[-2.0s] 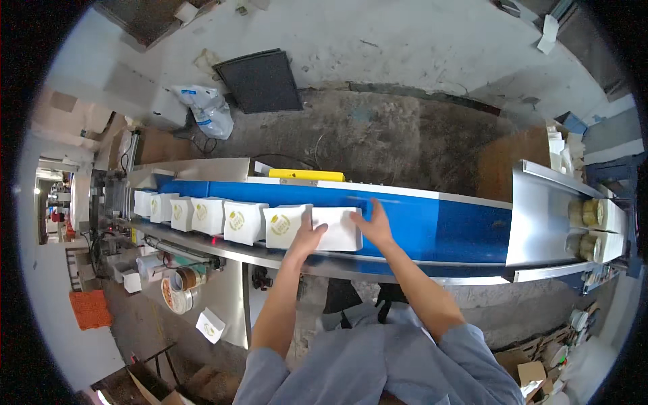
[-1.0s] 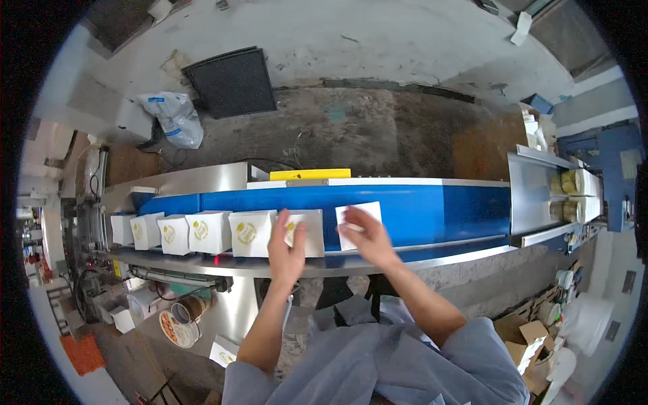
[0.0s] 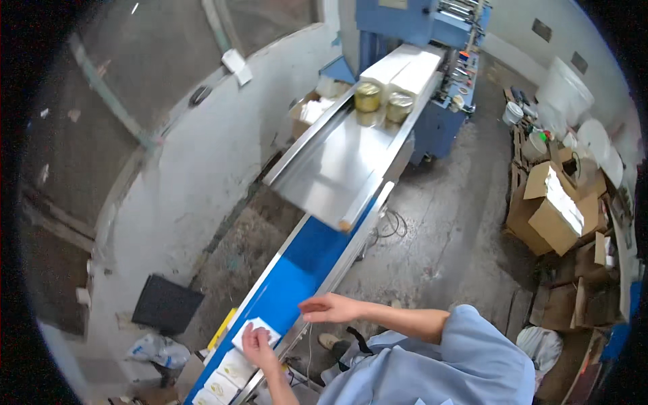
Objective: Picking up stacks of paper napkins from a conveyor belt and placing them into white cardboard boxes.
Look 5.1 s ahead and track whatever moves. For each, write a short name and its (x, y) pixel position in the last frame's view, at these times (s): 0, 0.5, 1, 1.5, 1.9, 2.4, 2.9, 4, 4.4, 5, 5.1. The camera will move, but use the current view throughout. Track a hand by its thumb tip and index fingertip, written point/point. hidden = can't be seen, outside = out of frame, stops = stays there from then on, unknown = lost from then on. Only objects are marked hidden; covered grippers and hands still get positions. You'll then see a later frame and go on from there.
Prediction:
plain white napkin stack: hidden hidden (402, 83) (402, 83) (402, 83) (405, 82) (387, 114) (354, 144) stops
plain white napkin stack: hidden hidden hidden hidden (409, 84) (409, 84) (409, 84) (407, 83) (405, 85) (380, 122) (381, 122)
silver-topped taped cylinder weight: (399, 106) (399, 106) (399, 106) (394, 111) (417, 96) (445, 93) (424, 106) (449, 98) (448, 99) (406, 98) (412, 94)
left hand: (265, 329)/(255, 323) (387, 174)/(381, 169) (362, 93)/(359, 101) (356, 115)/(354, 123) (398, 97)/(388, 102) (408, 91)/(384, 94) (377, 129)/(358, 131) (418, 78)/(398, 85) (413, 83)/(397, 84) (381, 121)/(365, 122) (382, 121)/(365, 123)
right hand: (311, 318)/(304, 306) (438, 227)/(426, 228) (445, 161)/(440, 163) (404, 112)/(386, 98) (440, 77)/(421, 62) (455, 77)/(439, 83) (430, 83)/(416, 92) (458, 78)/(439, 87) (455, 80)/(438, 88) (412, 98)/(399, 82) (415, 94)/(403, 78)

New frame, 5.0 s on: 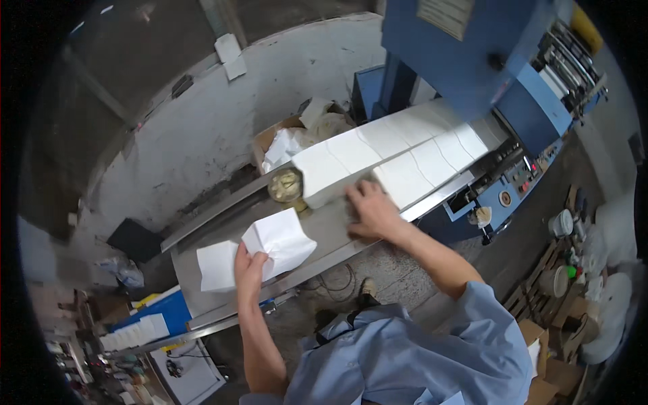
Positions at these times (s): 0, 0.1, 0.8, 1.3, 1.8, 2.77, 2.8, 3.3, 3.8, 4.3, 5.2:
plain white napkin stack: (218, 265) (218, 265) (218, 265) (218, 265) (218, 265) (218, 265) (218, 265) (197, 276) (169, 307) (197, 312) (178, 315)
plain white napkin stack: (280, 243) (283, 243) (308, 318) (236, 371) (170, 319) stops
silver-topped taped cylinder weight: (362, 211) (378, 207) (374, 203) stops
left hand: (267, 253)/(259, 236) (270, 253)/(260, 236) (265, 326)/(291, 294) (224, 376)/(220, 352) (162, 318)/(167, 312) (150, 306)/(152, 299) (152, 303)/(156, 296) (176, 280)/(198, 277) (164, 311)/(171, 303) (198, 314)/(202, 308) (175, 337)/(176, 328)
right hand: (358, 224)/(358, 186) (371, 217)/(368, 181) (344, 305)/(329, 295) (238, 379)/(250, 344) (166, 320)/(174, 306) (159, 315)/(162, 295) (167, 302)/(173, 282) (199, 279)/(215, 263) (174, 296)/(188, 292) (193, 316)/(200, 304) (188, 349)/(194, 335)

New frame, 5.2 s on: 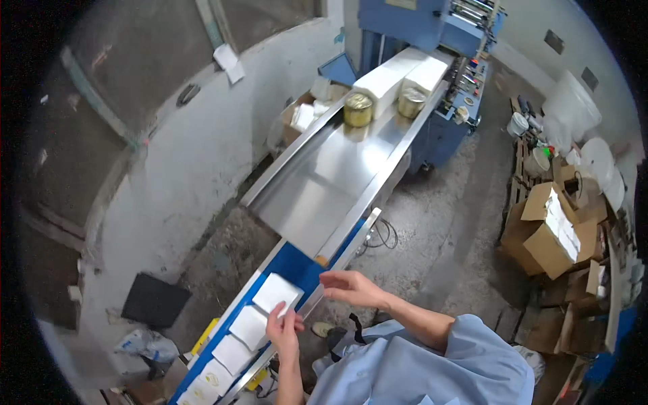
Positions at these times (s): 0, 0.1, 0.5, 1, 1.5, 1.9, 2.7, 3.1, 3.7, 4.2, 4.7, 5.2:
gold-logo napkin stack: hidden hidden hidden hidden (369, 89) (365, 98) (369, 88) (343, 120) (303, 179) stops
gold-logo napkin stack: hidden hidden hidden hidden hidden (373, 94) (373, 94) (373, 94) (373, 94) (370, 93) (372, 92) (358, 93)
gold taped cylinder weight: (357, 109) (357, 109) (357, 109) (357, 109) (353, 118) (376, 150) (380, 152) (380, 152) (380, 152) (380, 152) (380, 152) (373, 153)
left hand: (294, 311)/(288, 303) (314, 304)/(310, 298) (380, 250)/(377, 247) (381, 178)/(377, 174) (329, 167)/(321, 170) (350, 104)/(346, 116) (363, 98)/(333, 99) (327, 140)/(305, 138) (280, 206)/(263, 207) (375, 79)/(349, 91) (378, 80)/(354, 83) (346, 91)/(338, 89)
right hand: (331, 293)/(326, 277) (350, 289)/(342, 273) (408, 240)/(400, 229) (396, 160)/(391, 148) (361, 117)/(345, 100) (393, 146)/(372, 131) (408, 98)/(394, 90) (389, 93)/(378, 93) (387, 90)/(379, 87) (399, 94)/(385, 89) (414, 113)/(397, 106) (393, 152)/(371, 130)

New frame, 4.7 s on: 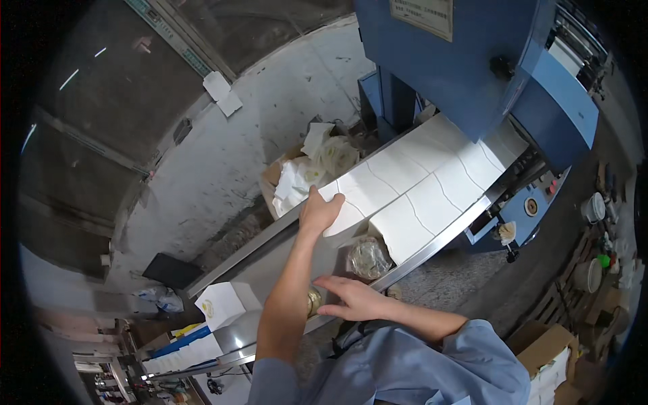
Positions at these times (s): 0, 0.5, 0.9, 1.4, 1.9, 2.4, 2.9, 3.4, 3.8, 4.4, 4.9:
gold-logo napkin stack: (220, 305) (220, 305) (220, 305) (220, 305) (220, 305) (220, 305) (220, 305) (220, 305) (220, 305) (220, 305) (207, 321)
gold-logo napkin stack: (337, 206) (293, 226) (258, 288) (299, 307) (298, 352) (260, 387) (184, 321) (245, 329) (246, 336) (218, 345) (218, 345)
gold taped cylinder weight: (313, 302) (287, 308) (337, 224) (342, 214) stops
left hand: (342, 196)/(313, 187) (265, 231)/(267, 215) (242, 290)/(235, 268) (262, 309)/(267, 284) (268, 349)/(277, 323) (250, 386)/(237, 362) (185, 320)/(182, 314) (243, 324)/(244, 314) (243, 328)/(247, 321) (201, 321)/(215, 316) (206, 320)/(218, 314)
right hand: (325, 311)/(318, 281) (297, 324)/(275, 298) (334, 236)/(320, 209) (319, 281)/(312, 277) (315, 347)/(321, 319) (267, 380)/(269, 355) (215, 373)/(216, 360) (214, 374)/(214, 364) (221, 372)/(221, 362) (231, 318)/(242, 301) (214, 317)/(222, 305)

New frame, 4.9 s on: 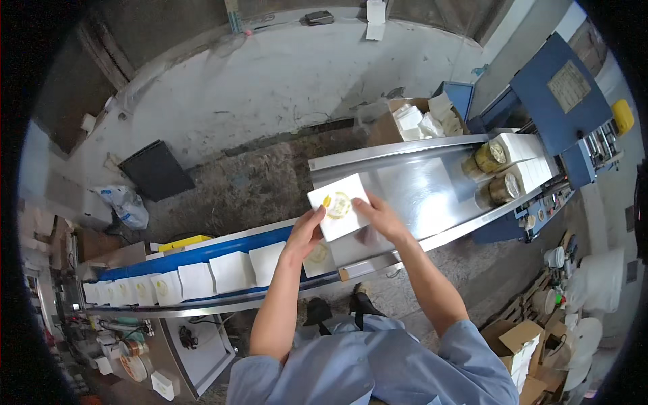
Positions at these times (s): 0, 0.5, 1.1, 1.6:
gold-logo napkin stack: (341, 207) (323, 297) (439, 284) hidden
left hand: (322, 209)/(331, 209) (298, 296)/(299, 276) (413, 303)/(401, 280) (391, 324)/(381, 310)
right hand: (358, 202)/(357, 194) (356, 272)/(337, 275) (443, 285)/(435, 274) (414, 222)/(396, 218)

